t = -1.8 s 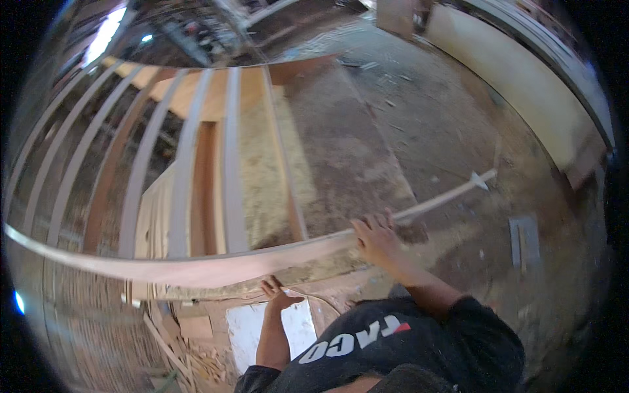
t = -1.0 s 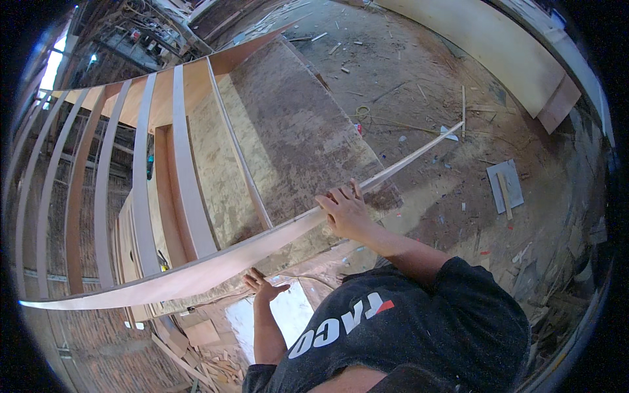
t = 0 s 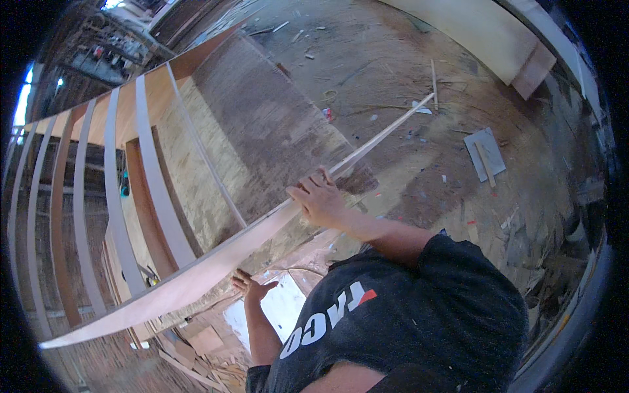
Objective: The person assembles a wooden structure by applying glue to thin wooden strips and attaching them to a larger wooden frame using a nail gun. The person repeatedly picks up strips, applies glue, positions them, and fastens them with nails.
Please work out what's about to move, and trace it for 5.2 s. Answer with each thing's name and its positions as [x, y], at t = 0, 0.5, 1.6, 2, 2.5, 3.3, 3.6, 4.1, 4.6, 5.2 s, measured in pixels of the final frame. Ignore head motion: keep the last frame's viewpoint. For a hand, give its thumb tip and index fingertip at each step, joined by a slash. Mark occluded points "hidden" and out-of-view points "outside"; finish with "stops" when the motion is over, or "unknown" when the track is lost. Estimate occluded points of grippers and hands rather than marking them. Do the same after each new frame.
pale wooden strip: hidden hidden [139, 279] [139, 279] [139, 279] [137, 276] [139, 276] [111, 285] [108, 281] [114, 290]
left hand: [278, 283]/[235, 271] [280, 282]/[239, 270] [326, 358]/[331, 356] [339, 360]/[345, 361] [257, 381]/[260, 379] [188, 362]/[190, 361] [172, 348]/[173, 346] [153, 331]/[153, 327] [152, 324]/[153, 322] [157, 316]/[149, 311]
right hand: [305, 203]/[291, 190] [308, 204]/[294, 187] [264, 333]/[262, 331] [239, 338]/[239, 335] [166, 338]/[166, 335] [165, 313]/[159, 304] [162, 312]/[157, 299] [106, 312]/[107, 312] [99, 309]/[99, 313] [108, 314]/[106, 319]

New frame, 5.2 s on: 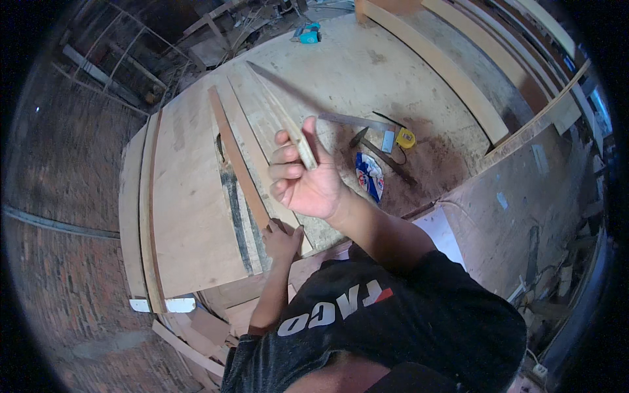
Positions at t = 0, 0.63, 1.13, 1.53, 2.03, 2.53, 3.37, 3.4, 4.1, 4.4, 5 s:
pale wooden strip: [280, 113] [286, 123] [292, 150] [287, 147] stops
pale wooden strip: [254, 152] [255, 164] [255, 154] [243, 135] [248, 158] [237, 182] [273, 167] [272, 165] [267, 161] [266, 159] [260, 149]
reddish-brown wooden strip: [236, 159] [236, 159] [236, 159] [236, 159] [236, 159] [236, 159] [248, 183] [246, 181] [240, 172] [242, 184] [236, 187]
left hand: [300, 229]/[270, 221] [301, 231]/[284, 232] [271, 180]/[275, 180] [234, 151]/[246, 148] [263, 193]/[273, 194] [270, 273]/[265, 276] [287, 239]/[274, 242] [284, 236]/[275, 240] [269, 222]/[270, 226] [278, 250]/[272, 252] [232, 217]/[230, 222]
right hand: [315, 120]/[286, 135] [321, 148]/[302, 169] [338, 229]/[338, 229] [354, 229]/[360, 223] [346, 233]/[349, 227] [331, 235]/[332, 225] [306, 212]/[304, 209] [307, 214]/[305, 210] [306, 215]/[304, 206] [295, 214]/[296, 194] [298, 216]/[304, 198]

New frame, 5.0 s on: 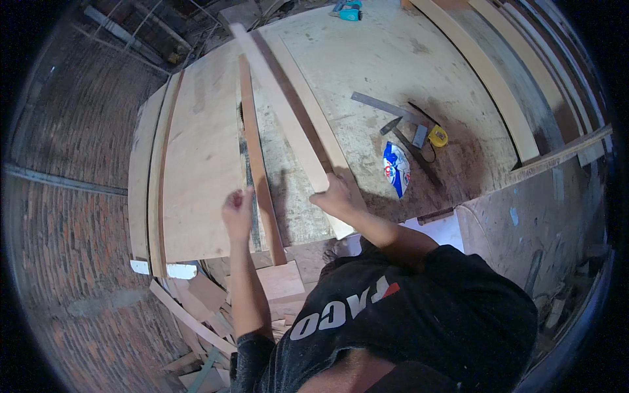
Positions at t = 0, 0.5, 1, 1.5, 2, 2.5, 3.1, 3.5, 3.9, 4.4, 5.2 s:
pale wooden strip: [288, 120] [239, 188] [204, 307] [158, 337] [218, 290] [244, 305] [240, 307] [243, 305] [242, 305] [244, 306] [186, 325]
blue and white glue pouch: [396, 168] [396, 168] [396, 168] [399, 171] [380, 201] [342, 260] [283, 327] [281, 323] [280, 320] [270, 310] [340, 190]
left hand: [249, 188]/[245, 192] [83, 189]/[110, 161] [73, 307]/[81, 299] [96, 354]/[99, 342] [204, 282]/[219, 297] [249, 294]/[253, 304] [247, 303]/[249, 302] [249, 305]/[247, 305] [249, 306]/[246, 304] [253, 305]/[248, 304] [145, 337]/[156, 324]
right hand: [318, 197]/[327, 179] [378, 228]/[372, 209] [366, 181]/[374, 166] [395, 160]/[402, 145] [392, 176]/[369, 170] [332, 228]/[316, 225] [268, 323]/[261, 296] [267, 323]/[261, 300] [264, 319]/[260, 298] [256, 308]/[252, 285] [308, 244]/[307, 224]

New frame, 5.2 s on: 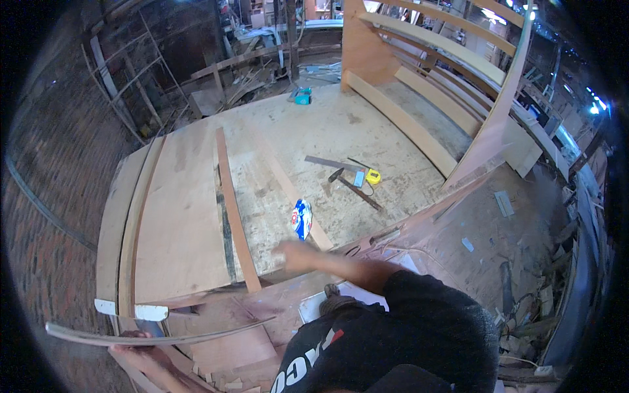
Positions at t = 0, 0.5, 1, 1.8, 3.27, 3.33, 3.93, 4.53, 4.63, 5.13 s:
pale wooden strip: [162, 341] [199, 335] [143, 255] [157, 283] [178, 350] [178, 349] [171, 352] [132, 294] [136, 264] [172, 173]
blue and white glue pouch: [302, 219] [302, 219] [302, 219] [299, 223] [251, 308] [250, 308] [276, 296] [345, 223] [346, 224] [352, 227]
left hand: [113, 345]/[128, 335] [97, 352]/[103, 339] [277, 298]/[252, 280] [182, 264]/[175, 268] [156, 344]/[161, 345] [154, 343]/[159, 344] [152, 343]/[157, 343] [191, 304]/[187, 310] [206, 292]/[201, 297] [241, 255]/[231, 255]
right hand: [280, 267]/[278, 252] [280, 317]/[276, 301] [234, 278]/[240, 277] [292, 216]/[308, 200] [235, 304]/[223, 303] [235, 308]/[222, 304] [260, 304]/[253, 298] [333, 220]/[334, 210] [333, 220]/[336, 211] [340, 219]/[342, 210]

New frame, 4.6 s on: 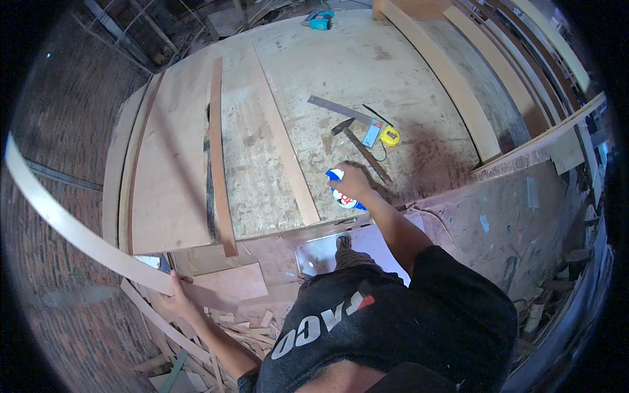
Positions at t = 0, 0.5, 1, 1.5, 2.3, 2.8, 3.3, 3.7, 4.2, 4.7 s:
pale wooden strip: [108, 255] [127, 153] [159, 130] [229, 142] [334, 95] [309, 176] [415, 158] [567, 148] [520, 212] [509, 204]
left hand: [172, 272]/[169, 275] [205, 234]/[196, 232] [207, 213]/[200, 211] [254, 181]/[249, 179] [416, 210]/[414, 190] [282, 159]/[292, 155] [440, 205]/[434, 198] [528, 214]/[524, 210] [506, 224]/[500, 221] [503, 211]/[493, 202]
right hand: [329, 183]/[335, 170] [338, 183]/[344, 170] [364, 227]/[377, 211] [365, 236]/[372, 225] [431, 227]/[437, 213] [416, 249]/[424, 232] [432, 294]/[434, 294] [442, 329]/[441, 330] [441, 338]/[441, 336] [500, 303]/[497, 303]

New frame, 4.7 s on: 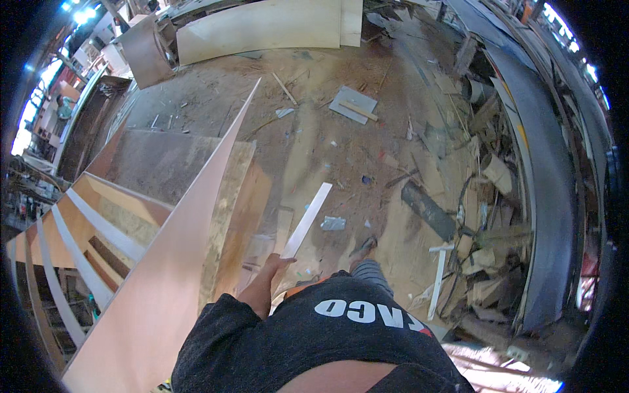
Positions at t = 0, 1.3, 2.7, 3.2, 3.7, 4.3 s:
pale wooden strip: [300, 233] [287, 99] [194, 96] [168, 106] [145, 128] [131, 145]
left hand: [295, 261]/[281, 260] [299, 100]/[293, 110] [201, 90]/[204, 99] [173, 98]/[179, 105] [143, 122]/[149, 129] [128, 140]/[136, 145]
right hand: [409, 306]/[408, 305] [369, 60]/[373, 64] [231, 49]/[232, 51] [168, 70]/[167, 72] [143, 101]/[144, 103] [91, 142]/[91, 144]

